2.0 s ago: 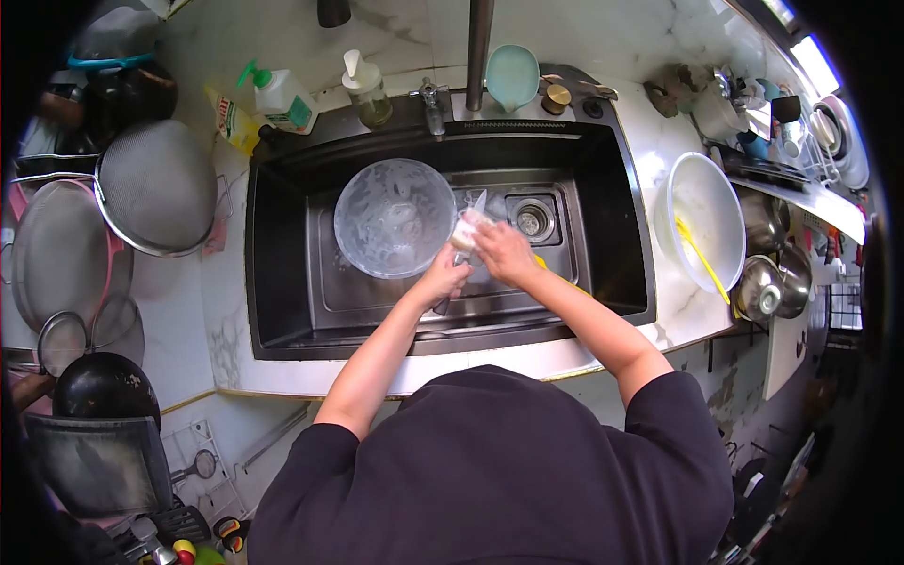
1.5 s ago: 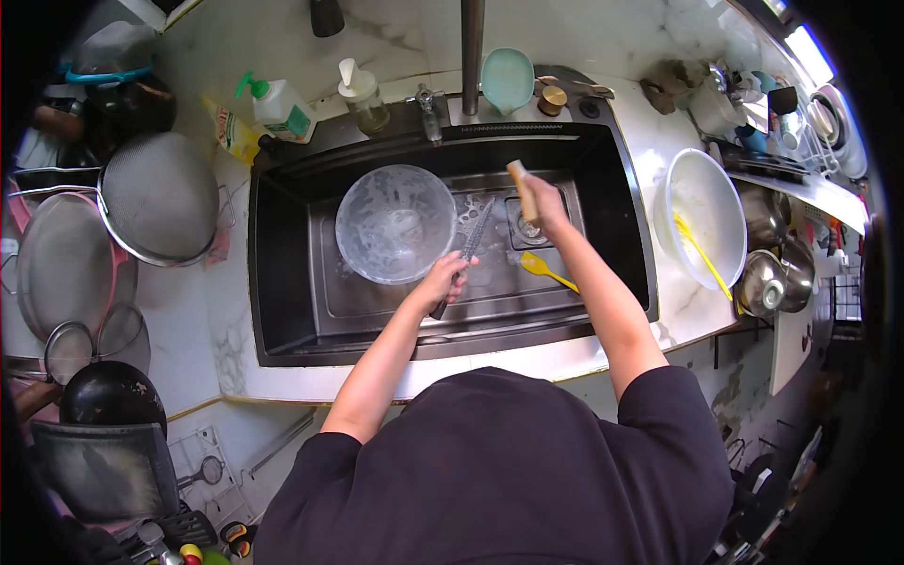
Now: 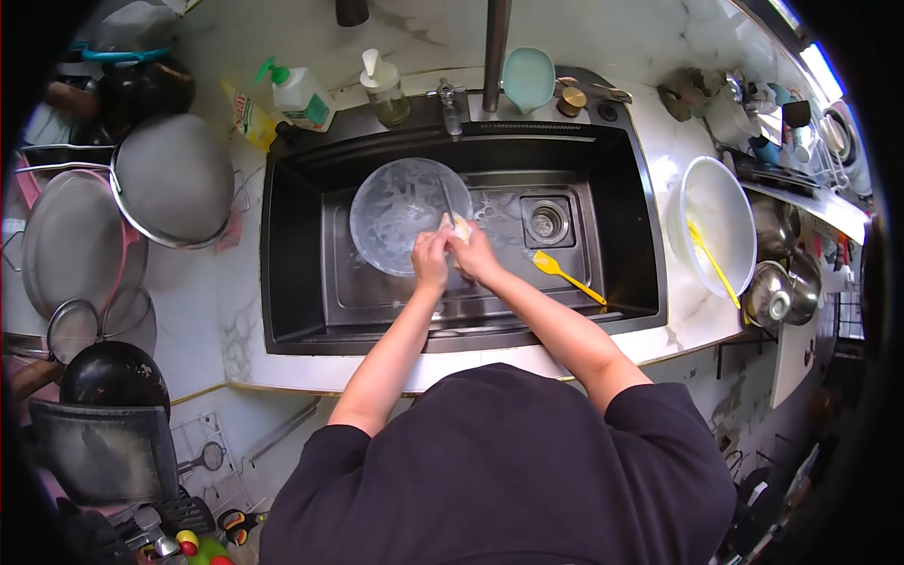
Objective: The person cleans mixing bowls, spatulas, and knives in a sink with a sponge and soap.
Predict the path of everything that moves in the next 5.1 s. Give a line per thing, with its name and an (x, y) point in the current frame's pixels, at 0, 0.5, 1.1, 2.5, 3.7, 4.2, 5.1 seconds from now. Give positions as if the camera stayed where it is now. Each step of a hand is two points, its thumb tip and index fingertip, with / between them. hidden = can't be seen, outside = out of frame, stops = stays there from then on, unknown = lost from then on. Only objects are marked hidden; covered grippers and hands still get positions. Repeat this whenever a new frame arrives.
kitchen knife with dark handle: (453, 223) (427, 230) (418, 231) stops
yellow-orange sponge: (460, 229) (459, 270) (556, 287) (483, 197) (467, 214) (461, 208) (469, 257)
yellow silicone spatula: (568, 277) (568, 277) (567, 278) (458, 271) (456, 256) (440, 247) (481, 216)
left hand: (447, 238)/(448, 233) (421, 225)/(433, 223) (427, 241)/(412, 227) (489, 251)/(488, 230) (472, 231)/(471, 220) (452, 225)/(458, 223) (420, 182)/(434, 192)
right hand: (446, 234)/(447, 224) (452, 278)/(453, 268) (560, 297)/(559, 294) (481, 226)/(473, 206) (470, 217)/(471, 214) (454, 223)/(448, 221) (464, 252)/(467, 252)

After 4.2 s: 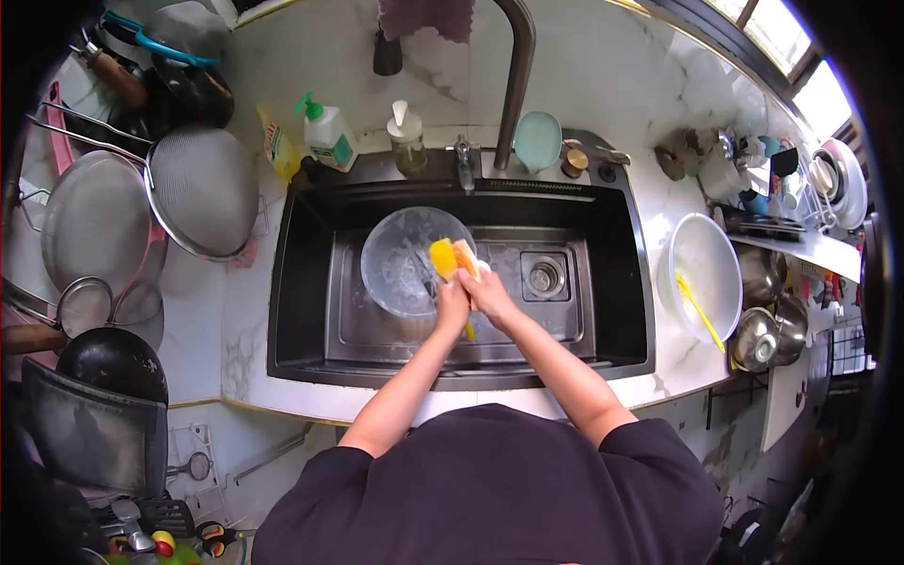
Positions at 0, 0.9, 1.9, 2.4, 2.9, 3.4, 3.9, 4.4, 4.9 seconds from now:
yellow-orange sponge: (468, 258) (473, 304) (539, 132) stops
yellow silicone spatula: (455, 288) (455, 263) (471, 247) (488, 248) (493, 253) (498, 257) (503, 262) (479, 266) (473, 220)
left hand: (459, 273)/(463, 271) (435, 230)/(446, 241) (472, 235)/(459, 222) (469, 202)/(476, 209) (454, 199)/(462, 199) (471, 196)/(482, 206) (463, 193)/(487, 203) (466, 203)/(473, 200) (458, 191)/(470, 194)
right hand: (461, 271)/(456, 269) (470, 298)/(471, 298) (462, 154)/(465, 147) (466, 152)/(461, 145) (467, 195)/(460, 194) (467, 202)/(467, 211) (459, 223)/(473, 200) (474, 197)/(456, 202) (468, 199)/(464, 215)

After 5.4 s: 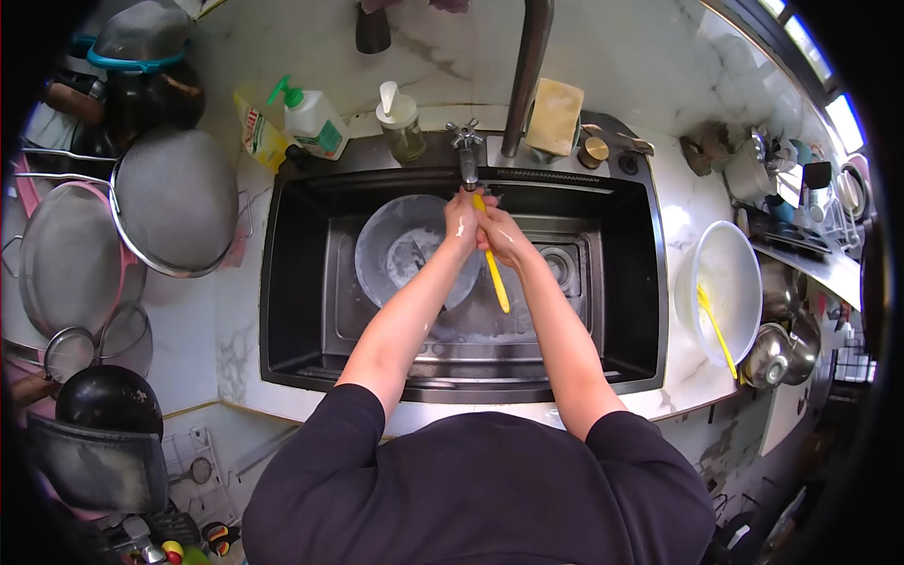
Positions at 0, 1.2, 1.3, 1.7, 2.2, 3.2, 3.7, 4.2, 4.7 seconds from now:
kitchen knife with dark handle: (420, 260) (420, 260) (420, 260) (420, 260) (420, 260) (420, 260) (420, 260) (429, 275) (463, 260)
yellow silicone spatula: (489, 254) (464, 200) (467, 202) (465, 200) (461, 201) (471, 207) (410, 189) (354, 223) (346, 273)
left hand: (461, 183)/(481, 190) (473, 192)/(477, 183) (475, 191)/(478, 182) (451, 192)/(471, 182) (463, 185)/(481, 193) (460, 193)/(469, 195) (393, 169)/(408, 183) (345, 210)/(355, 218) (359, 267)/(361, 262)
right hand: (473, 212)/(466, 222) (483, 198)/(475, 213) (478, 204)/(474, 217) (475, 190)/(471, 206) (484, 214)/(481, 219) (488, 210)/(494, 239) (457, 205)/(450, 205) (436, 288)/(422, 281) (459, 218)/(464, 232)

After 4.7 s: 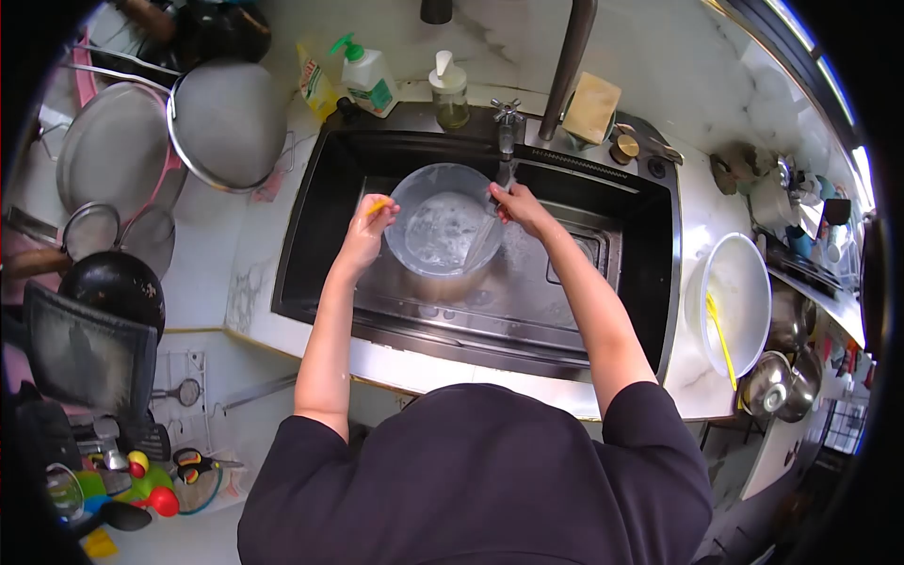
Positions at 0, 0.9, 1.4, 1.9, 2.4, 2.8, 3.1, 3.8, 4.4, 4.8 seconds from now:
kitchen knife with dark handle: (489, 219) (504, 235) (512, 243) (506, 239) (512, 232) (517, 227) (518, 219) (514, 181) (511, 178) (519, 173)
yellow silicone spatula: (379, 208) (337, 280) hidden hidden hidden hidden hidden hidden hidden hidden
left hand: (391, 207)/(394, 205) (355, 277)/(357, 283) unknown
right hand: (491, 185)/(494, 201) (498, 198)/(496, 201) (496, 206)/(500, 202) (494, 202)/(501, 199) (498, 201)/(503, 195) (503, 197)/(510, 190) (499, 200)/(508, 187) (505, 195)/(506, 195) (530, 215)/(527, 209) (510, 187)/(507, 197)

